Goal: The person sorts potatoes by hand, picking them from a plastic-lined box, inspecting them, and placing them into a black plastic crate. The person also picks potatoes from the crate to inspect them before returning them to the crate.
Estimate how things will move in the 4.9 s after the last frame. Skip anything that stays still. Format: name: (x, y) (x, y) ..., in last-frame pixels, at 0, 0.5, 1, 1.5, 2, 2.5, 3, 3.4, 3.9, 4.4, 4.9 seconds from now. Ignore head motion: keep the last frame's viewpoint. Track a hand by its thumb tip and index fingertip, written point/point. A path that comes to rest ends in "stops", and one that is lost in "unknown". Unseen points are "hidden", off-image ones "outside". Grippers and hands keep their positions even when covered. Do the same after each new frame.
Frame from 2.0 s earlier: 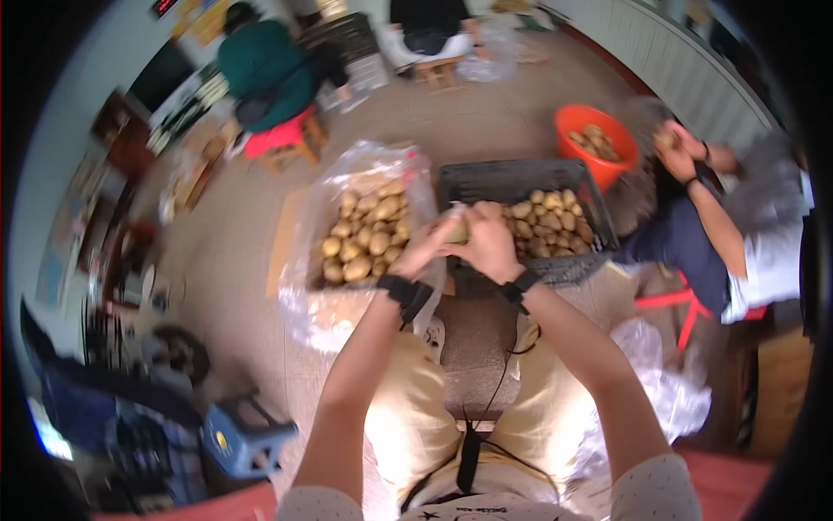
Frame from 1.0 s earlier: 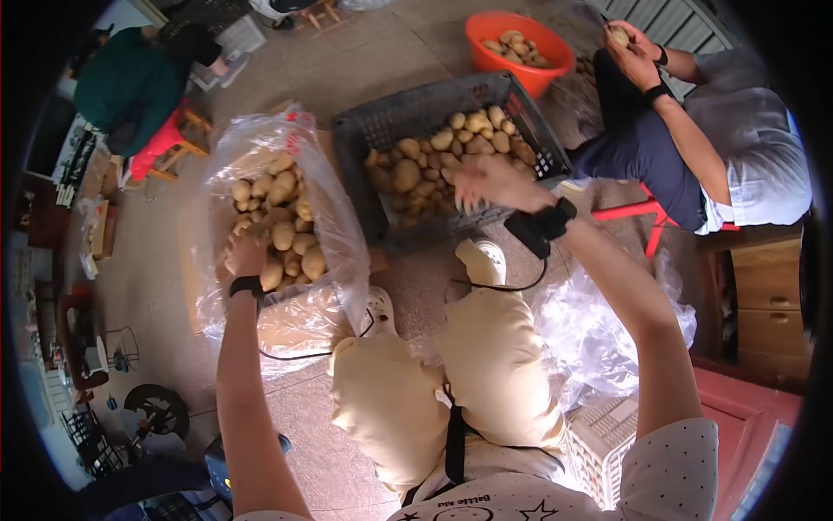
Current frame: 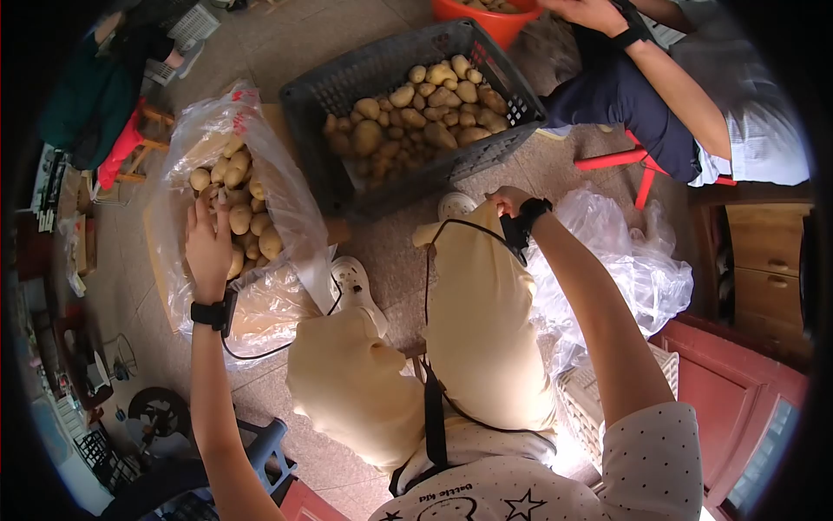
oval tan potato: hidden hidden hidden hidden hidden (388, 134) (329, 77) (295, 166) (306, 204) (286, 201) (246, 200)
left hand: (222, 204)/(207, 192) (208, 196)/(211, 181) (216, 141)/(267, 128) (205, 157)/(255, 139) (272, 156)/(301, 155) (277, 161)/(291, 146) (251, 176)/(246, 126) (259, 204)/(218, 162) (327, 235)/(289, 160) (311, 220)/(279, 176) (221, 178)/(270, 181)
right hand: (484, 203)/(482, 208) (466, 122)/(481, 153) (362, 88)/(372, 114) (400, 98)/(408, 100) (400, 136)/(388, 134) (403, 150)/(392, 138) (330, 78)/(362, 72) (298, 140)/(310, 154) (302, 195)/(340, 180) (300, 205)/(322, 173) (300, 218)/(287, 144)

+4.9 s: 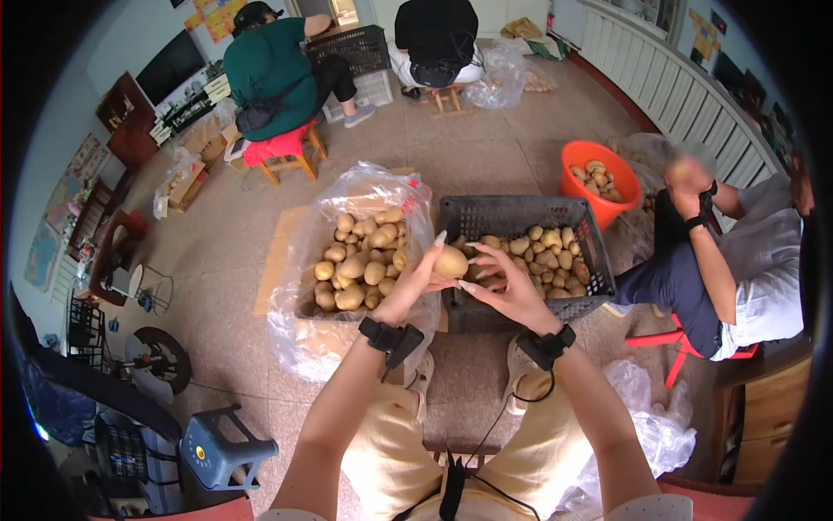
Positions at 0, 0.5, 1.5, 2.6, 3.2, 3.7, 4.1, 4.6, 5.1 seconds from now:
oval tan potato: (450, 263) (465, 274) (475, 263) (391, 254) (389, 245) stops
left hand: (442, 242)/(452, 261) (458, 252)/(466, 273) (477, 281)/(474, 248) (378, 247)/(397, 263) (441, 261)/(442, 254) (495, 302)/(497, 286) (524, 345)/(512, 330) (506, 296)/(490, 290) (509, 323)/(500, 312)
right hand: (471, 291)/(478, 247) (465, 295)/(469, 256) (502, 254)/(474, 285) (499, 269)/(481, 288) (510, 263)/(494, 278) (550, 259)/(534, 267) (532, 263)/(524, 273) (530, 264)/(522, 278) (522, 263)/(514, 277)

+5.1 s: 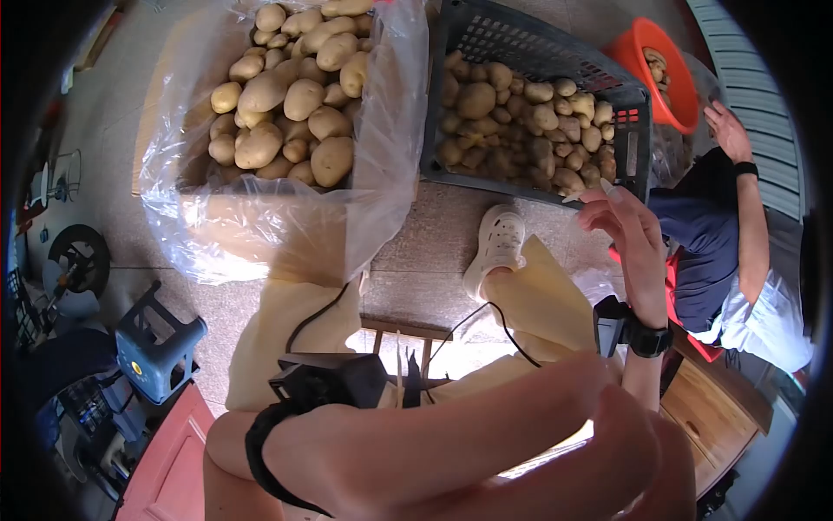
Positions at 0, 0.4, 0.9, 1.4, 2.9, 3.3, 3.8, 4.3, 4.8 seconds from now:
round tan potato: hidden hidden hidden hidden (581, 358) (603, 395) (588, 353) (548, 288) (587, 340)
left hand: (616, 460)/(618, 437) (607, 444)/(615, 424) (587, 417)/(608, 403) (515, 380)/(545, 356) (533, 354)/(608, 240) (533, 372)/(590, 270) (525, 343)/(559, 243) (546, 273)/(493, 198) (546, 284)/(510, 217)
right hand: (619, 193)/(585, 198) (625, 197)/(593, 201) (615, 150)/(593, 150) (548, 131)/(560, 103) (594, 266)/(513, 265) (621, 296)/(525, 289) (620, 273)/(494, 267) (616, 289)/(595, 244) (525, 352)/(601, 258)

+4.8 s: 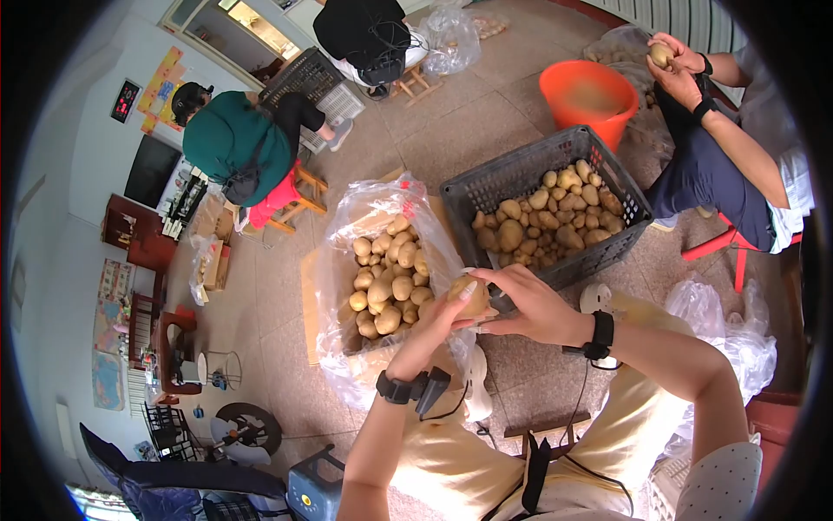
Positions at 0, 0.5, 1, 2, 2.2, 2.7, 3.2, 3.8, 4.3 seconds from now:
round tan potato: (470, 297) (482, 308) (492, 278) (485, 305) (457, 296) (362, 302) (405, 313) stops
left hand: (464, 294)/(473, 285) (466, 292)/(486, 301) (461, 292)/(467, 298) (498, 322)/(472, 287) (468, 310)/(444, 284) (395, 297)/(371, 296) (409, 320)/(396, 301) (493, 330)/(489, 310) (489, 355)/(485, 336)
right hand: (489, 329)/(474, 271) (496, 331)/(473, 283) (491, 307)/(493, 265) (500, 274)/(486, 327) (492, 293)/(492, 319) (511, 342)/(508, 338) (519, 356)/(517, 345) (530, 351)/(538, 345) (531, 303)/(528, 298)

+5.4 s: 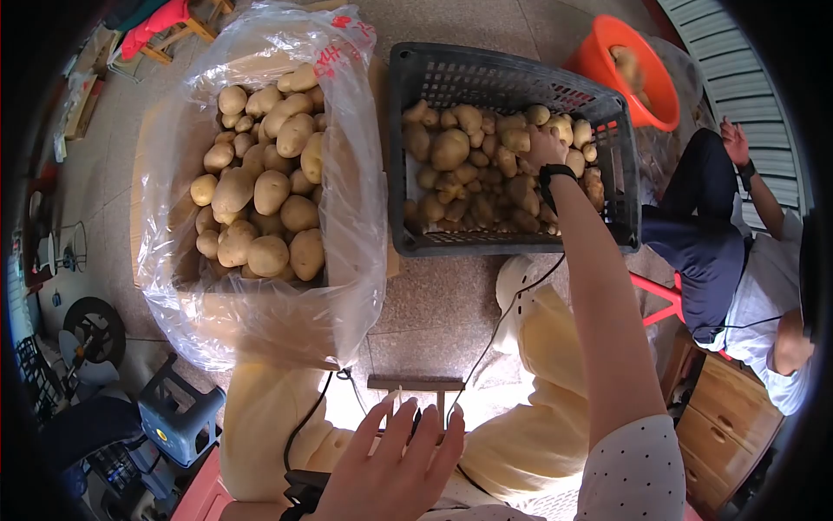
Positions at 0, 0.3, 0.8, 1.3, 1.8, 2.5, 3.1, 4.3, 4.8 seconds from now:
yellow-green potato with dark spots: (554, 130) (555, 131) (555, 131) (529, 181) (488, 383) (475, 389) (465, 403) (498, 368) (477, 386)
left hand: (438, 453)/(455, 415) (434, 450)/(450, 414) (419, 445)/(437, 409) (453, 441)/(463, 375) (472, 463)/(463, 380) (477, 435)/(466, 356) (437, 411)/(479, 379) (477, 428)/(441, 326) (482, 427)/(457, 339)
right hand: (521, 153)/(528, 128) (518, 153)/(533, 128) (525, 149)/(533, 136) (529, 188)/(535, 192) (517, 398)/(472, 377) (509, 400)/(477, 385) (502, 426)/(538, 377) (548, 357)/(455, 357) (522, 381)/(433, 378)

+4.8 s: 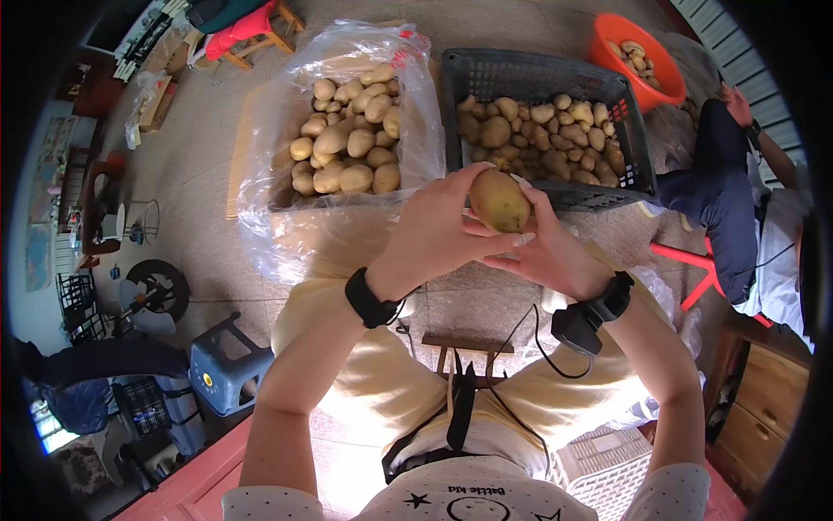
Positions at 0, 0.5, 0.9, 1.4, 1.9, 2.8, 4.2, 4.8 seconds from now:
yellow-green potato with dark spots: (500, 202) (421, 155) (385, 139) stops
left hand: (508, 242)/(483, 168) (441, 182)/(405, 139) (390, 170)/(380, 134) (485, 230)/(477, 210) (503, 320)/(510, 295) (496, 305)/(500, 273) (492, 306)/(496, 272) (484, 304)/(498, 271)
right hand: (525, 183)/(471, 202) (533, 179)/(483, 211) (543, 168)/(497, 189) (557, 167)/(529, 171) (512, 236)/(499, 233) (512, 240)/(502, 217) (509, 245)/(501, 226) (511, 243)/(507, 228)

